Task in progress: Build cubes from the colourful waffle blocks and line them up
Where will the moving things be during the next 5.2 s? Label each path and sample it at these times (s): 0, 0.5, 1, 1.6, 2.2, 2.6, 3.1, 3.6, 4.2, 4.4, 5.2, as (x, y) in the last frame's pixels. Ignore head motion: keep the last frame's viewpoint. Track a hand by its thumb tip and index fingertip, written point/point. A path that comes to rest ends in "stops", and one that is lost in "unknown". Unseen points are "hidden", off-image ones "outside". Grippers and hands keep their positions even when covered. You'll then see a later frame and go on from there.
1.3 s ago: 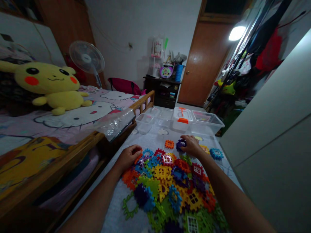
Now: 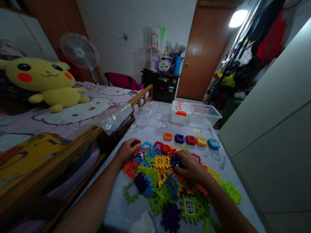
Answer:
orange square waffle block: hidden hidden hidden hidden hidden (187, 152) (189, 150) (201, 150) (174, 135) (168, 134) (168, 136)
right hand: (177, 168)/(172, 155) (174, 152)/(169, 148) (168, 151)/(161, 147) (172, 151)/(168, 141) (186, 165)/(185, 158) (181, 155)/(183, 148) (188, 154)/(187, 145) (200, 152)/(200, 147) (173, 141)/(171, 133) (168, 138)/(167, 132) (186, 145)/(182, 141)

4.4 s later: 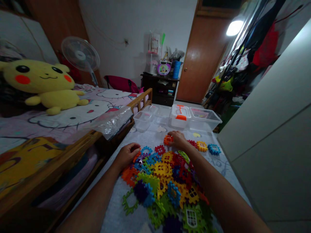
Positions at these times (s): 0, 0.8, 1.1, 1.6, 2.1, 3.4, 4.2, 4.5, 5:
red waffle block with white window: (196, 165) (196, 165) (196, 165) (196, 165) (196, 165) (196, 165) (198, 157) (198, 159) (195, 159)
right hand: (168, 143)/(167, 136) (186, 150)/(183, 146) (179, 162)/(181, 159) (182, 162)/(183, 158) (189, 167)/(188, 161) (195, 157)/(193, 152) (199, 154)/(200, 153) (197, 155)/(198, 155) (189, 158)/(189, 156)

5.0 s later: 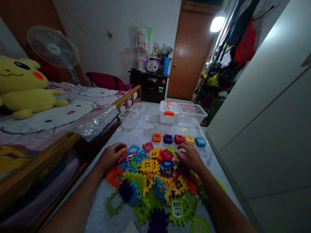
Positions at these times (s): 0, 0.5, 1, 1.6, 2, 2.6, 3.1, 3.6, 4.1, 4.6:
red square waffle block: (166, 155) (169, 153) (181, 155) (183, 153) (183, 154) (183, 154) (182, 154) (180, 137) stops
right hand: (176, 152)/(177, 151) (173, 151)/(171, 152) (186, 150)/(184, 152) (180, 155)/(181, 148) (181, 158)/(181, 151) (182, 160)/(181, 151) (181, 159)/(180, 151) (182, 142)/(180, 133) (181, 141)/(180, 130) (201, 172)/(199, 168)

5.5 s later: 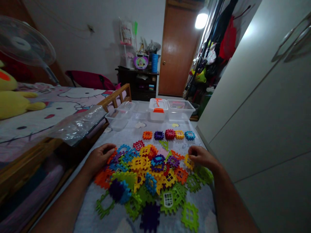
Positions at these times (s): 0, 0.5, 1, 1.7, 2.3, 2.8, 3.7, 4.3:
yellow square waffle block: (189, 161) (186, 153) (187, 147) (180, 133) stops
lime green square waffle block: (204, 174) (204, 174) (204, 174) (204, 174) (204, 174) (193, 164) (185, 151) (184, 150)
right hand: (191, 157)/(190, 156) (187, 157)/(186, 154) (187, 151)/(184, 142) (180, 137)/(177, 130) (198, 167)/(193, 158) (196, 171)/(192, 161) (187, 154)/(184, 146) (187, 151)/(185, 148)

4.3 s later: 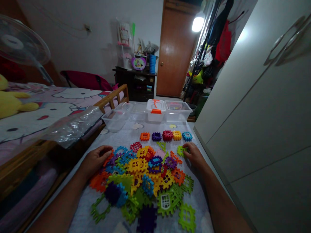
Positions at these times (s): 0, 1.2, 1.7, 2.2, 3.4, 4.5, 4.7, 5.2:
lime green square waffle block: (181, 151) (176, 150) (185, 150) (188, 153) (176, 150) (133, 137) stops
right hand: (184, 152)/(182, 149) (178, 152)/(176, 150) (185, 153)/(186, 149) (188, 157)/(187, 153) (173, 153)/(175, 147) (132, 141)/(135, 133) (133, 138)/(137, 132) (133, 142)/(134, 135)

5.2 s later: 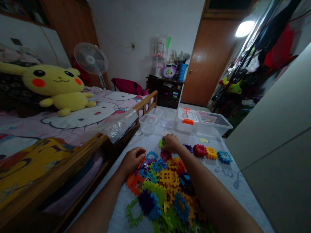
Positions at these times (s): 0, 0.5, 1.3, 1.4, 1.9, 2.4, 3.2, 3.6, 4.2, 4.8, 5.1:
crimson lattice waffle block: (166, 156) (166, 156) (165, 156) (167, 155) (197, 150) (200, 149) stops
yellow window waffle block: (188, 170) (188, 170) (188, 170) (188, 170) (188, 170) (188, 170) (204, 166) (217, 173) (214, 153) stops
right hand: (162, 149)/(163, 141) (170, 139)/(170, 132) (168, 157)/(166, 155) (169, 156)/(167, 154) (199, 158)/(200, 160) (200, 176)/(199, 177) (206, 162)/(205, 159) (216, 173)/(213, 166) (217, 159)/(213, 148) (213, 156)/(210, 144) (205, 181)/(201, 169)

